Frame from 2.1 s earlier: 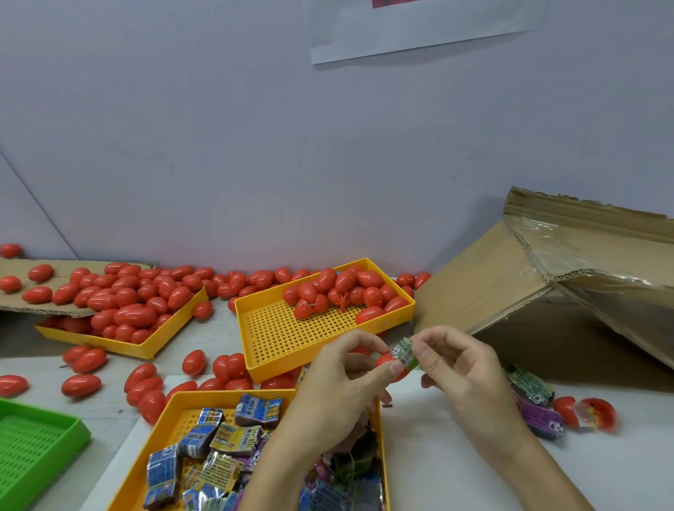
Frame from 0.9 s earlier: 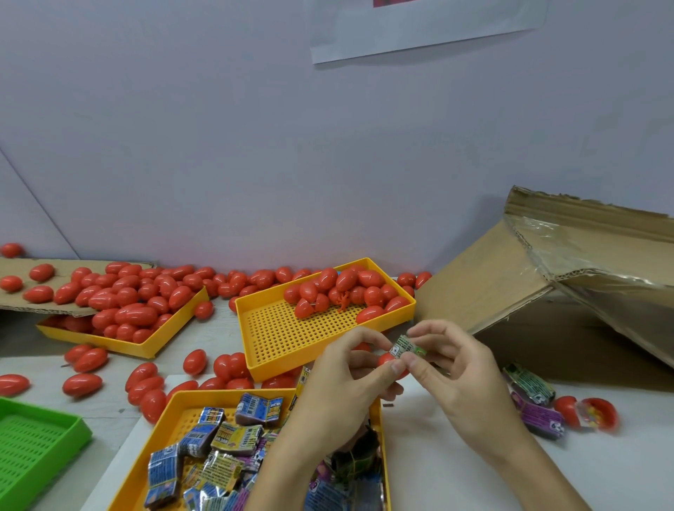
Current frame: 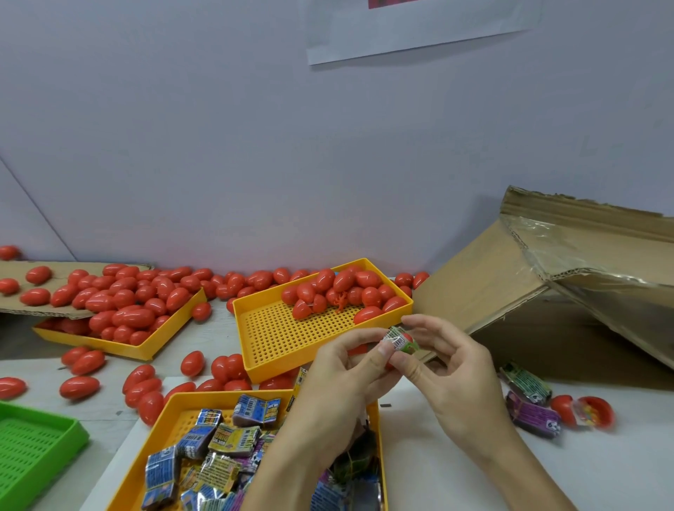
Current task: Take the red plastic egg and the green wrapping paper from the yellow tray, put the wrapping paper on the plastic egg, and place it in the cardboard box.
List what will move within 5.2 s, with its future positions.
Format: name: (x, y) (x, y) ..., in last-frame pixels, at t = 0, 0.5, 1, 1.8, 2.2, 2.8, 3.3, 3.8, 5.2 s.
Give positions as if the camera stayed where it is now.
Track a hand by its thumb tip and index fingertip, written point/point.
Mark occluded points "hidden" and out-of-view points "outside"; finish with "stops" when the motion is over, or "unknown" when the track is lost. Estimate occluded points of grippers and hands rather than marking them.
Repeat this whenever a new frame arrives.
red plastic egg: (394, 353) (386, 354) (387, 359) (398, 340) (394, 338) (396, 342) (392, 345) (391, 345) (389, 338)
green wrapper sleeve: (401, 340) (383, 341) (387, 344) (390, 344) (388, 341) (396, 342) (393, 346) (391, 340) (389, 336)
left hand: (391, 343)/(397, 331) (392, 331)/(400, 336) (388, 334)/(411, 353) (407, 333)/(420, 367) (402, 331)/(422, 356) (380, 318)/(411, 338) (383, 323)/(406, 342) (378, 315)/(406, 351) (376, 319)/(420, 339)
right hand: (391, 358)/(398, 319) (375, 371)/(381, 328) (375, 373)/(374, 334) (383, 362)/(393, 333) (383, 364)/(383, 328) (377, 360)/(383, 327) (372, 364)/(382, 320) (384, 357)/(376, 326) (369, 363)/(380, 313)

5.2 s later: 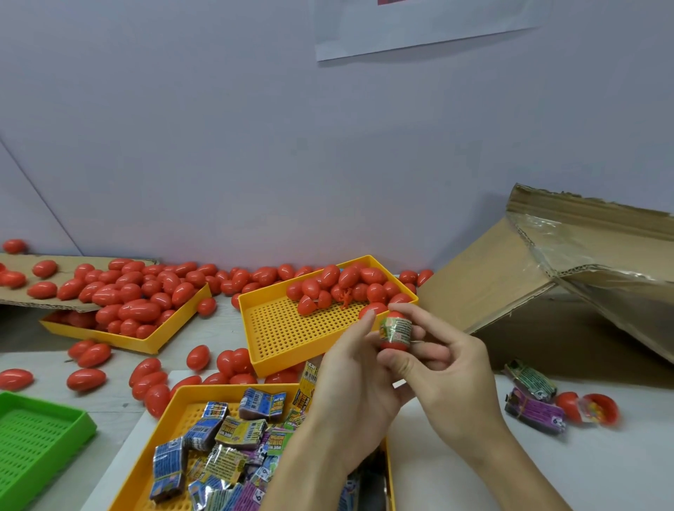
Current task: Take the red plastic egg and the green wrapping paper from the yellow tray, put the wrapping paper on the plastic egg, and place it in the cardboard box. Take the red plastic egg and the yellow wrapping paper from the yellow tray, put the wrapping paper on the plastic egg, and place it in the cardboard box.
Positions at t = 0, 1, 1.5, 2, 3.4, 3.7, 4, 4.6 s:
red plastic egg: (396, 332) (380, 315) (378, 317) (444, 290) hidden hidden hidden hidden
green wrapper sleeve: (396, 331) (381, 315) (379, 322) hidden hidden hidden hidden hidden
red plastic egg: hidden hidden hidden hidden (359, 346) (359, 346) (362, 342) (330, 338)
left hand: (383, 313)/(426, 334) (377, 309)/(377, 295) (376, 313)/(377, 288) (456, 266)/(454, 277) (305, 341)/(310, 356) (307, 341)/(309, 351) (306, 342)/(309, 350) (341, 345)/(344, 337)
right hand: (376, 357)/(388, 307) (404, 337)/(399, 302) (410, 338)/(398, 315) (411, 333)/(395, 325) (383, 362)/(373, 352) (356, 348)/(374, 348) (346, 346)/(371, 362) (345, 335)/(333, 346)

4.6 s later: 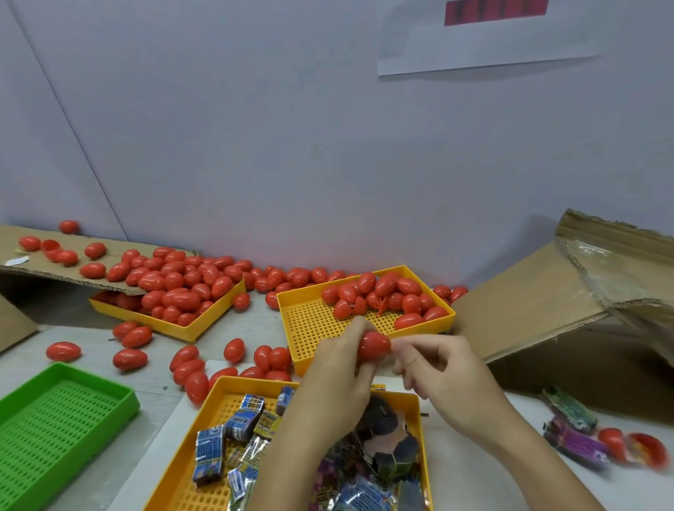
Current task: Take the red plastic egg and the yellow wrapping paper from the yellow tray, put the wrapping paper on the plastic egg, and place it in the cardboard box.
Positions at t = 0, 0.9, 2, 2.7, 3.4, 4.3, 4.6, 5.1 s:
red plastic egg: (373, 346) (323, 328) (406, 375) (411, 375) (410, 372) (404, 367) (414, 384) (411, 386)
yellow wrapper sleeve: (378, 387) (380, 371) (450, 379) (446, 379) (446, 379) (455, 368) (446, 388) (453, 385)
left hand: (382, 354)/(387, 346) (349, 324)/(348, 330) (455, 362)/(453, 378) (442, 370)/(448, 355) (438, 366)/(446, 360) (439, 350)/(447, 354) (444, 386)/(455, 357) (445, 374)/(452, 364)
right hand: (391, 345)/(378, 354) (382, 381)/(394, 385) (457, 377)/(439, 368) (460, 371)/(437, 379) (463, 373)/(438, 377) (466, 363)/(444, 363) (451, 371)/(433, 375) (460, 376)/(452, 348)

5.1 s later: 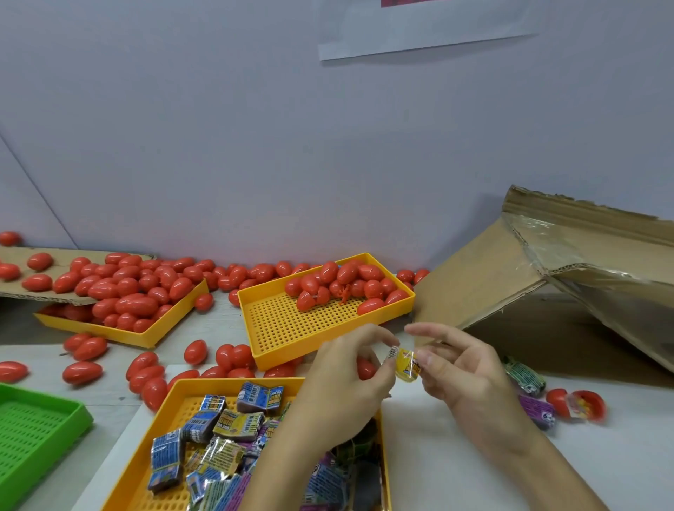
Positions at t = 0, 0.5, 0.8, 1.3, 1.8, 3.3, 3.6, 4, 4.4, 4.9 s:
red plastic egg: (365, 369) (368, 370) (368, 368) (363, 369) (368, 347) (399, 345) stops
yellow wrapper sleeve: (405, 363) (410, 359) (412, 359) (407, 373) (430, 340) (422, 336) (419, 341) (414, 335) (413, 336) (414, 341)
left hand: (398, 353)/(405, 344) (410, 357)/(406, 346) (411, 352)/(406, 345) (410, 355)/(404, 349) (380, 354)/(385, 338) (407, 348)/(398, 326) stops
right hand: (411, 354)/(403, 328) (422, 351)/(411, 315) (424, 353)/(410, 317) (412, 360)/(391, 367) (438, 336)/(428, 339) (437, 334)/(424, 330) (431, 339)/(419, 334) (425, 342)/(421, 325) (426, 344)/(417, 327) (423, 347)/(414, 332)

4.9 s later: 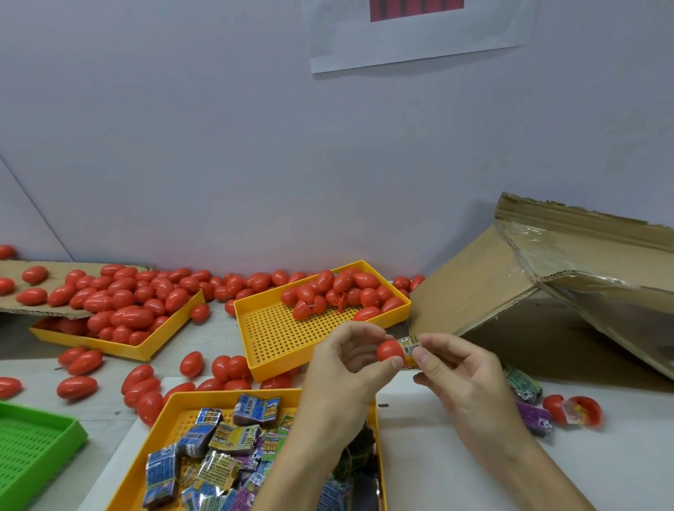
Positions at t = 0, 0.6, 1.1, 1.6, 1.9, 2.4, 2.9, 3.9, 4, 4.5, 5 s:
yellow wrapper sleeve: (410, 350) (411, 346) (410, 345) (412, 351) (415, 353) (411, 353) (409, 352) (407, 352) (406, 352) (406, 350) (407, 333)
left hand: (405, 362)/(391, 336) (407, 364)/(392, 335) (407, 365)/(393, 336) (406, 364)/(394, 338) (405, 364)/(393, 339) (403, 363)/(390, 336) (402, 364)/(390, 338) (403, 368)/(393, 340) (403, 367)/(393, 340) (403, 364)/(407, 340) (400, 348)/(400, 330)
right hand: (418, 356)/(409, 341) (419, 355)/(411, 332) (420, 353)/(411, 331) (413, 353)/(408, 350) (421, 350)/(406, 347) (417, 348)/(408, 342) (416, 354)/(416, 343) (412, 351)/(411, 346) (412, 352)/(411, 347) (413, 353)/(407, 345) (405, 358)/(404, 327)

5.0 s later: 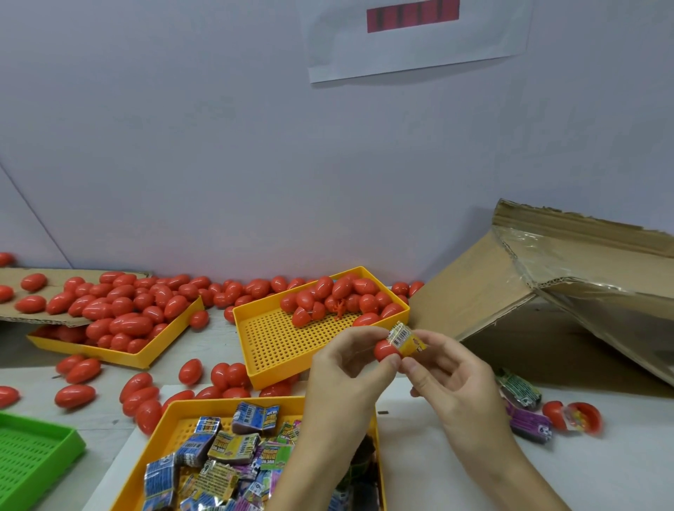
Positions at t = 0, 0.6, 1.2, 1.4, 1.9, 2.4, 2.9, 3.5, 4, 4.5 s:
red plastic egg: (389, 350) (395, 352) (396, 348) (394, 349) (392, 351) (392, 351) (401, 349) (401, 344) (401, 349) (405, 351)
yellow wrapper sleeve: (405, 340) (397, 335) (392, 335) (387, 333) (379, 334) (383, 334) (392, 332) (396, 332) (380, 336) (378, 339)
left hand: (400, 355)/(399, 337) (390, 339)/(404, 334) (390, 340)/(395, 337) (395, 338)/(405, 349) (388, 335)/(402, 350) (391, 334)/(406, 343) (394, 335)/(418, 348) (388, 329)/(415, 347) (402, 334)/(406, 350) (395, 331)/(405, 354)
right hand: (404, 365)/(403, 333) (380, 376)/(400, 339) (388, 367)/(422, 325) (389, 369)/(419, 323) (390, 369)/(394, 343) (384, 371)/(396, 343) (391, 371)/(405, 342) (393, 367)/(409, 330) (389, 369)/(408, 332) (385, 372)/(403, 336)

